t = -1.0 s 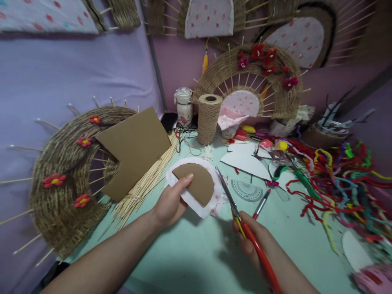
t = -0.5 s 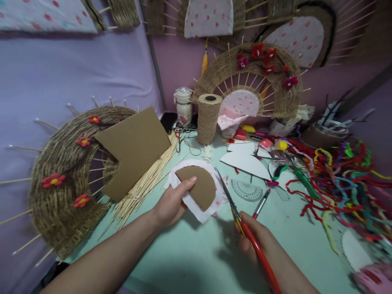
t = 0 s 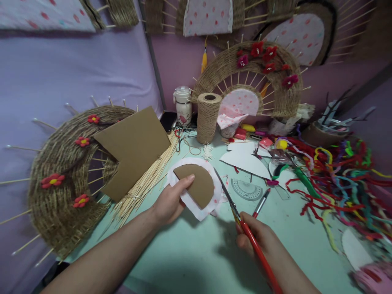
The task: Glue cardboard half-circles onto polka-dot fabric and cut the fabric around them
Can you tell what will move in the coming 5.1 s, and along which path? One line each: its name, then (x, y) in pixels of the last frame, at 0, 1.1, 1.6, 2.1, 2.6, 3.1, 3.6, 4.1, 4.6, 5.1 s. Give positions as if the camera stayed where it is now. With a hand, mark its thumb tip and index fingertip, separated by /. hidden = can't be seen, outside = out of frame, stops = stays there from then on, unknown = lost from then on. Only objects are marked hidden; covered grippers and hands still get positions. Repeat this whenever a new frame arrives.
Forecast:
red and yellow scissors: (240, 220) (263, 204) (262, 205) (258, 205) (257, 205) (265, 207) (248, 219) (230, 225) stops
cardboard half-circle on polka-dot fabric: (196, 185) (214, 205) (216, 208) (215, 204) (213, 203) (212, 202) (190, 172) (185, 168) (183, 169) (185, 171)
left hand: (193, 174)/(200, 172) (210, 195)/(222, 189) (221, 204)/(220, 188) (215, 199)/(217, 187) (220, 203)/(216, 186) (215, 200)/(210, 183) (190, 173)/(190, 161) (181, 169)/(184, 156) (182, 171)/(183, 158) (184, 171)/(187, 160)
right hand: (227, 234)/(244, 240) (242, 207)/(243, 208) (234, 206)/(244, 207) (237, 206)/(241, 209) (231, 207)/(241, 209) (236, 205)/(245, 208) (242, 223)/(228, 221) (230, 240)/(215, 228) (226, 237)/(217, 241) (225, 236)/(221, 246)

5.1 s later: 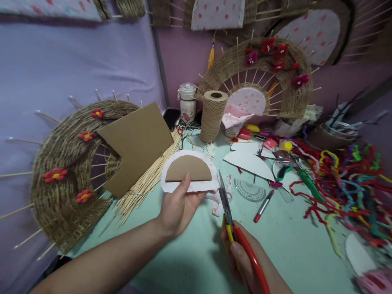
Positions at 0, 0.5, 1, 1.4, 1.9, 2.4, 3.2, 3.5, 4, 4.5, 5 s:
left hand: (189, 170)/(192, 158) (189, 170)/(191, 159) (189, 170)/(190, 158) (190, 171)/(191, 158) (195, 178)/(191, 160) (193, 177)/(190, 160) (195, 179)/(191, 161) (195, 178)/(191, 160) (190, 175)/(187, 159) (190, 175)/(188, 160) (193, 179)/(190, 163)
right hand: (230, 237)/(224, 246) (227, 235)/(225, 248) (225, 232)/(229, 249) (235, 238)/(223, 242) (234, 243)/(223, 245) (233, 244)/(223, 246) (231, 238)/(226, 250) (229, 236)/(228, 250) (228, 232)/(232, 252) (234, 241)/(223, 253) (234, 236)/(225, 249)

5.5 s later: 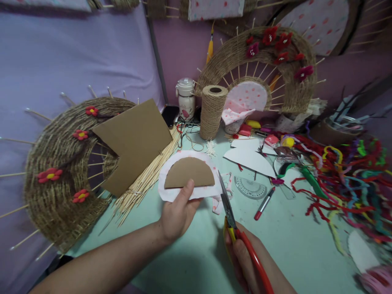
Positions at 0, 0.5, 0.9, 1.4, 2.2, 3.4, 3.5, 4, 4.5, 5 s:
red and yellow scissors: (234, 229) (234, 230) (235, 230) (236, 228) (237, 228) (240, 227) (240, 226) (240, 224) stops
cardboard half-circle on polka-dot fabric: (190, 174) (189, 173) (191, 173) (193, 175) (193, 173) (194, 174) stops
left hand: (191, 178)/(187, 160) (188, 175)/(185, 159) (190, 175)/(186, 160) (197, 181)/(187, 161) (191, 174)/(188, 159) (191, 174)/(189, 160) (191, 174)/(188, 159) (195, 175)/(195, 161) (196, 176)/(197, 163) (193, 171)/(192, 159)
right hand: (234, 235)/(230, 251) (232, 233)/(231, 252) (243, 239)/(228, 251) (238, 236)/(227, 248) (242, 239)/(229, 246) (233, 232)/(239, 245) (237, 233)/(237, 245) (243, 236)/(234, 241) (232, 231)/(236, 241) (232, 229)/(241, 243)

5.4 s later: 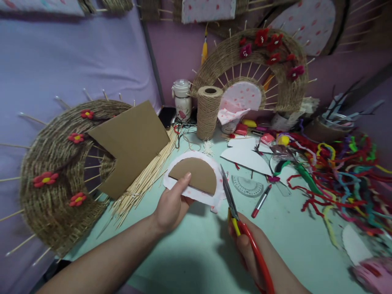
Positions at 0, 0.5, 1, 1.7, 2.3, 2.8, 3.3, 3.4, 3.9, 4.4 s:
red and yellow scissors: (238, 220) (238, 220) (238, 220) (239, 220) (237, 218) (248, 212) (258, 208) (262, 208) (260, 205) (267, 201)
cardboard half-circle on polka-dot fabric: (194, 176) (195, 177) (197, 179) (196, 179) (198, 183) (206, 196) (222, 217) (222, 218) (223, 218) (226, 210)
left hand: (190, 171)/(190, 160) (193, 174)/(194, 161) (196, 175)/(198, 166) (194, 173)/(195, 162) (196, 174)/(200, 159) (206, 194)/(211, 170) (224, 214)/(228, 206) (225, 212)/(227, 202) (227, 211)/(226, 199) (206, 181)/(222, 188)
right hand: (237, 231)/(233, 240) (233, 229)/(232, 239) (230, 228)/(234, 239) (228, 227)/(238, 240) (238, 221)/(225, 233) (241, 209)/(232, 223) (240, 206)/(237, 209) (238, 205)/(240, 208) (233, 205)/(241, 208) (237, 204)/(245, 205)

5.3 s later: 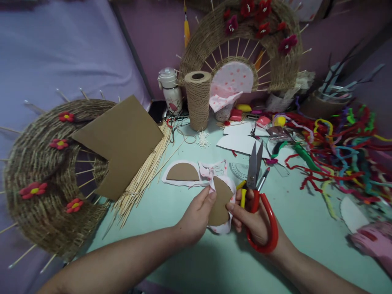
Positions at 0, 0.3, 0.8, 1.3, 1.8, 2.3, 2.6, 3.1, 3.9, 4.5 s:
red and yellow scissors: (254, 194) (263, 190) (264, 182) (267, 187) (241, 200) (236, 206) stops
cardboard half-circle on polka-dot fabric: (219, 203) (223, 190) (216, 200) (202, 178) (183, 164) (183, 163) (184, 164) (184, 164) (182, 164) (185, 166)
left hand: (218, 191)/(225, 190) (224, 196)/(219, 180) (212, 193)/(211, 176) (206, 179)/(201, 163) (185, 163)/(183, 149) (188, 164)/(188, 150) (188, 164)/(189, 150) (188, 163)/(190, 151) (186, 162)/(186, 147) (192, 166)/(193, 151)
right hand: (226, 200)/(236, 201) (233, 194)/(243, 194) (234, 193)/(246, 188) (234, 190)/(244, 192) (235, 213)/(232, 215) (230, 223)/(234, 223) (230, 224)/(237, 225) (227, 223)/(242, 225) (227, 225)/(244, 225) (225, 227)/(237, 222)

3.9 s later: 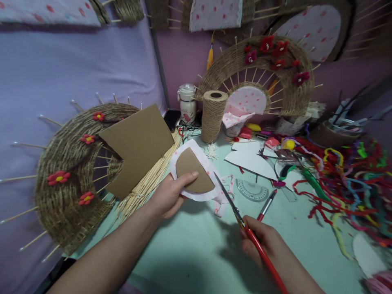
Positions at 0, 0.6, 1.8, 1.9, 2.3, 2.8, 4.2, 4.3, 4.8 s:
cardboard half-circle on polka-dot fabric: (194, 172) (197, 175) (199, 177) (200, 178) (203, 181) (204, 182) (210, 188) (210, 188) (207, 191)
left hand: (199, 172)/(198, 157) (205, 177)/(204, 162) (204, 178)/(205, 164) (206, 179)/(207, 164) (209, 183)/(208, 164) (210, 186)/(208, 166) (211, 186)/(218, 183) (211, 187)/(217, 181) (207, 179)/(211, 175)
right hand: (233, 242)/(250, 245) (230, 244)/(242, 242) (234, 239)/(242, 239) (234, 238)/(241, 239) (235, 241)/(241, 239) (235, 236)/(243, 241) (234, 237)/(249, 242) (234, 238)/(252, 243) (237, 229)/(239, 242)

